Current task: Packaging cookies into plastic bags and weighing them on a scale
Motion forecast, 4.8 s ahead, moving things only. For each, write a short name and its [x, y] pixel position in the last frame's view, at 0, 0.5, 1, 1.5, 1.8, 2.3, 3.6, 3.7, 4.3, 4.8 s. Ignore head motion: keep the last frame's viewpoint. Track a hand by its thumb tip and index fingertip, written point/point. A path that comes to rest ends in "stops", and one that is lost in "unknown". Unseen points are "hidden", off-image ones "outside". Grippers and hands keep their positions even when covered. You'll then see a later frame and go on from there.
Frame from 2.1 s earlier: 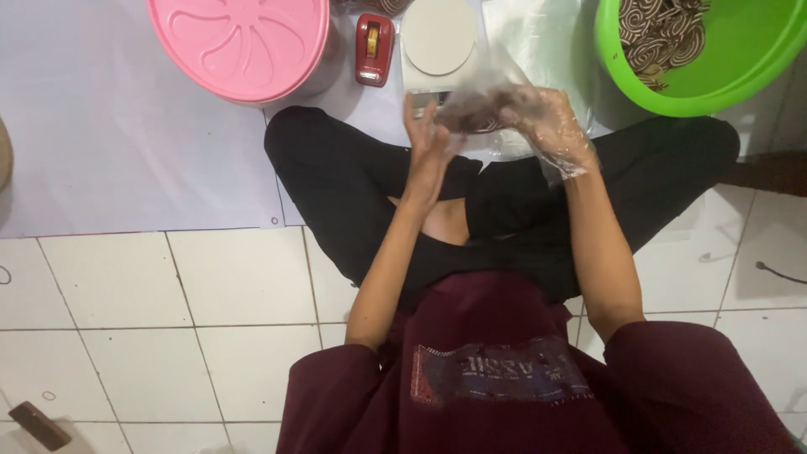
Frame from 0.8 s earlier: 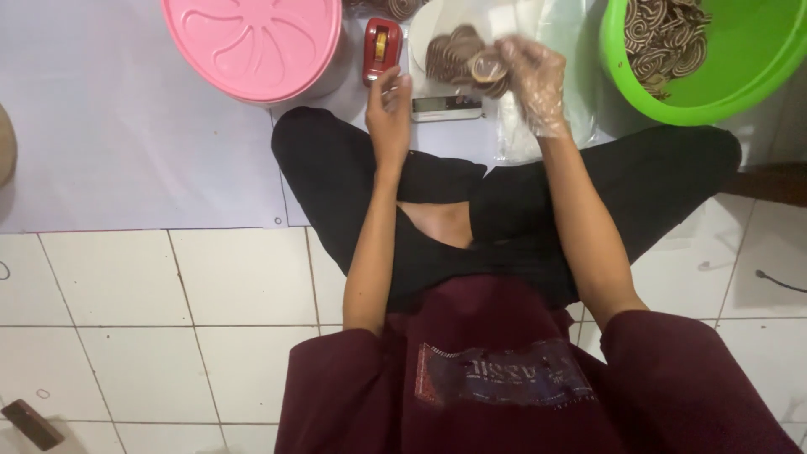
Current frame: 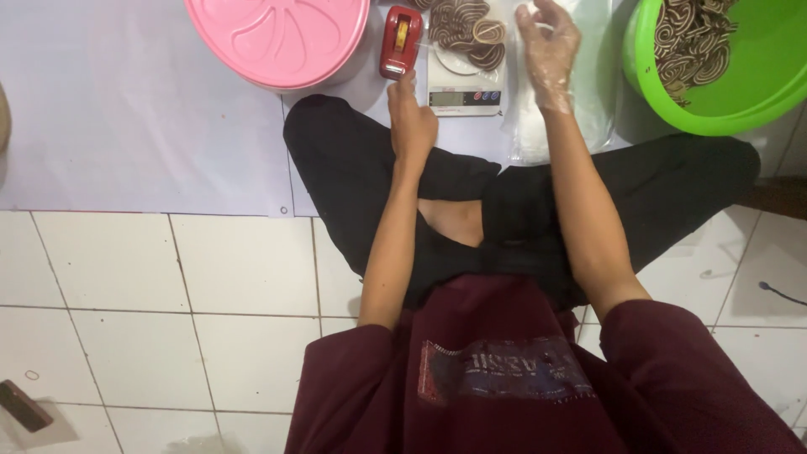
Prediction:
clear plastic bag of spiral cookies: [467, 32] [467, 32] [467, 32] [467, 32] [467, 32] [467, 32] [462, 86] [464, 87] [467, 90] [471, 96]
left hand: [415, 116]/[415, 72] [413, 106]/[416, 77] [429, 104]/[428, 74] [422, 105]/[422, 83] [422, 104]/[422, 82] [421, 103]/[423, 81] [414, 77]/[442, 65] [414, 78]/[443, 64] [418, 78]/[448, 66] [434, 81]/[466, 68]
right hand: [518, 11]/outside [544, 32]/[527, 53] [520, 53]/[502, 97] [527, 53]/[504, 102] [546, 38]/[529, 57] [531, 14]/[535, 15] [664, 84]/[665, 36] [673, 76]/[672, 49] [668, 48]/[684, 19] [655, 55]/[653, 33]

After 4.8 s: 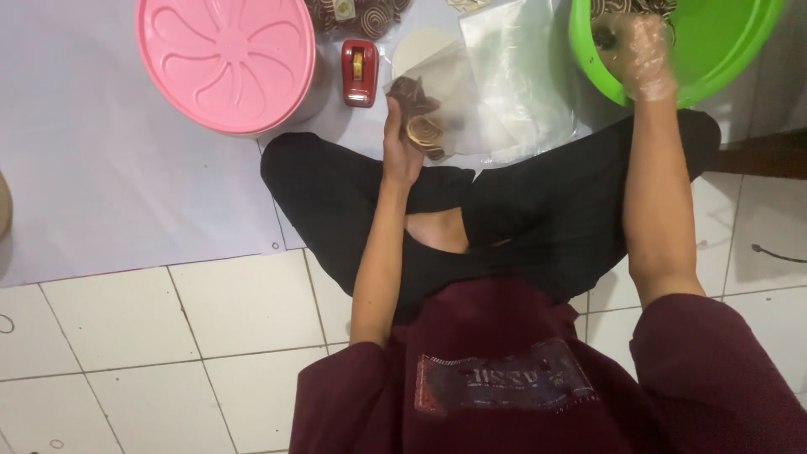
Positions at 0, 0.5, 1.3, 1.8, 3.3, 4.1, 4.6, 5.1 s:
clear plastic bag of spiral cookies: [426, 111] [435, 118] [447, 126] [455, 129] [430, 114] [424, 71] stops
handful of spiral cookies: [607, 37] [635, 35] [471, 143] [488, 124] hidden hidden hidden hidden
left hand: [389, 102]/[419, 86] [401, 105]/[425, 91] [421, 108]/[428, 99] [452, 145]/[448, 102] [424, 121]/[426, 89] [363, 111]/[366, 99] [344, 114]/[352, 102] [338, 120]/[351, 105]
right hand: [599, 43]/[593, 23] [639, 29]/outside [475, 159]/[467, 141] [488, 138]/[477, 120] [479, 184]/[485, 86] [470, 52]/[461, 39] [494, 54]/[525, 36] [510, 53]/[526, 40]

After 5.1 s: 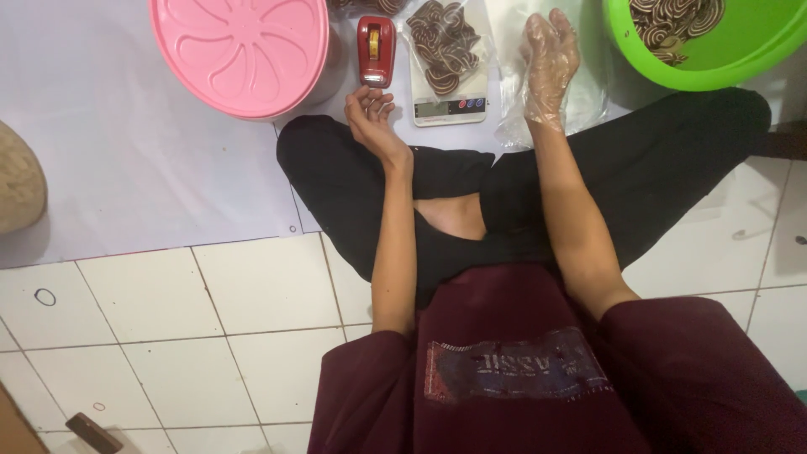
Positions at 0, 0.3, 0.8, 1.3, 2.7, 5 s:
clear plastic bag of spiral cookies: [445, 45] [445, 45] [445, 45] [445, 45] [403, 106] [416, 111]
left hand: [351, 102]/[365, 86] [350, 102]/[366, 87] [351, 102]/[365, 87] [357, 100]/[369, 85] [375, 92]/[399, 79] [387, 92]/[407, 75]
right hand: [535, 26]/[554, 11] [532, 29]/[550, 13] [528, 30]/[546, 15] [510, 37]/[514, 29] [667, 37]/[646, 33] unknown

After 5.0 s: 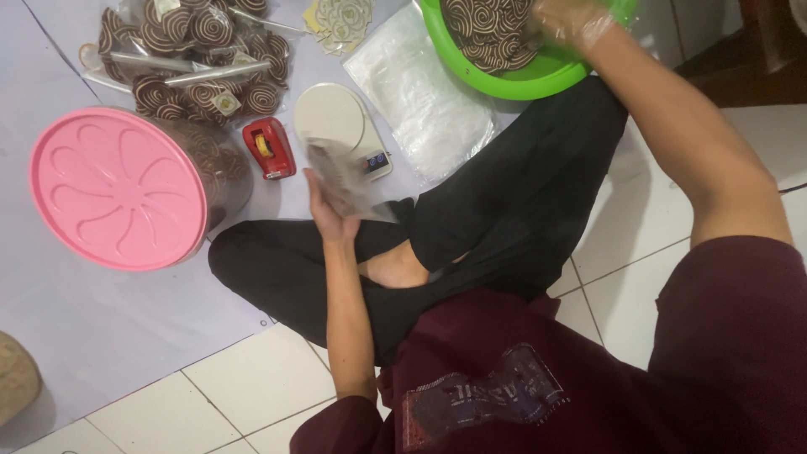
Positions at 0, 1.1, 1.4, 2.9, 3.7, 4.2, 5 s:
clear plastic bag of spiral cookies: [343, 179] [361, 180] [361, 177] [349, 188] [347, 188] [351, 190] [344, 190]
small pinch of spiral cookies: hidden hidden hidden [374, 163] [375, 166] [343, 209] hidden
left hand: [309, 174]/[323, 152] [322, 174]/[338, 152] [324, 175]/[341, 149] [318, 182]/[337, 165] [318, 184]/[336, 165] [327, 183]/[334, 160] [321, 187]/[331, 164]

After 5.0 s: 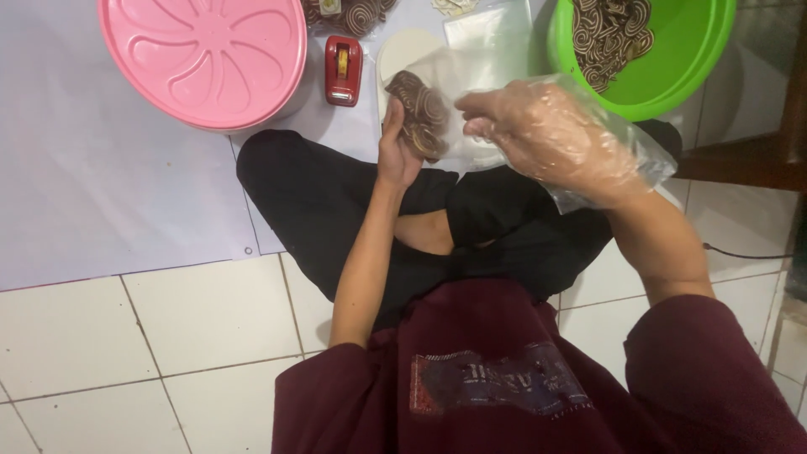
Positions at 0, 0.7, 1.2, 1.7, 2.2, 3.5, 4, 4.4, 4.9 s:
clear plastic bag of spiral cookies: [426, 113] [410, 105] [417, 76] [416, 72] [416, 72] [416, 72] [383, 91] [381, 90] [388, 87]
left hand: [397, 104]/[414, 87] [384, 99]/[399, 79] [342, 102]/[341, 91] [316, 109]/[321, 95] [321, 111]/[324, 95] [356, 105]/[359, 94] [351, 93]/[374, 73] [346, 93]/[366, 71] [354, 87]/[376, 66]
right hand: [474, 132]/[464, 104] [438, 131]/[472, 58] [453, 48]/[447, 42] [505, 44]/[524, 33] [517, 51]/[525, 41] [455, 51]/[459, 40] [454, 76]/[444, 54] outside outside

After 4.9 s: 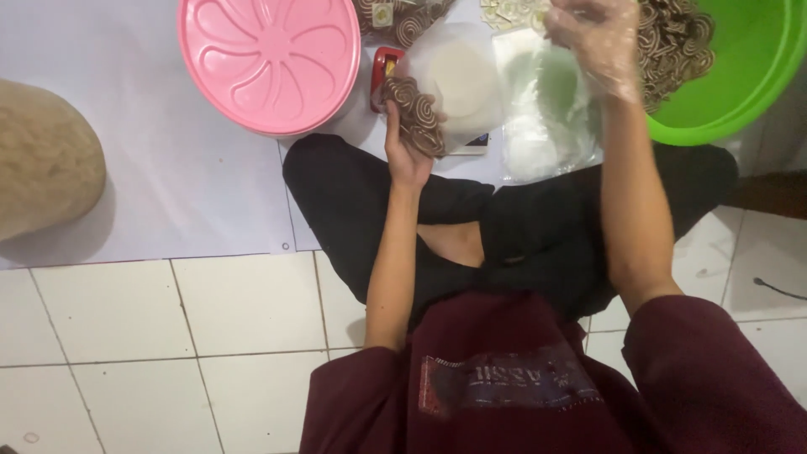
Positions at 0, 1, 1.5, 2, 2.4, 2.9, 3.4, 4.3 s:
clear plastic bag of spiral cookies: [422, 108] [436, 126] [457, 126] [456, 127] [460, 125] [464, 125] [444, 123] [509, 162]
small square paper label: hidden [520, 109] [498, 129] [484, 136] [474, 141] [463, 146] [436, 138] hidden
left hand: [390, 107]/[412, 88] [404, 116]/[435, 96] [421, 119]/[454, 99] [458, 144]/[452, 108] [464, 147]/[455, 110] [475, 167]/[460, 102] [456, 140]/[436, 89] [489, 164]/[475, 120]
right hand: [547, 18]/outside [529, 105]/[533, 84] [486, 131]/[481, 117] [487, 144]/[486, 124] [496, 132]/[502, 118] [482, 141]/[480, 128] [535, 157]/[534, 150] [543, 169]/[532, 157]

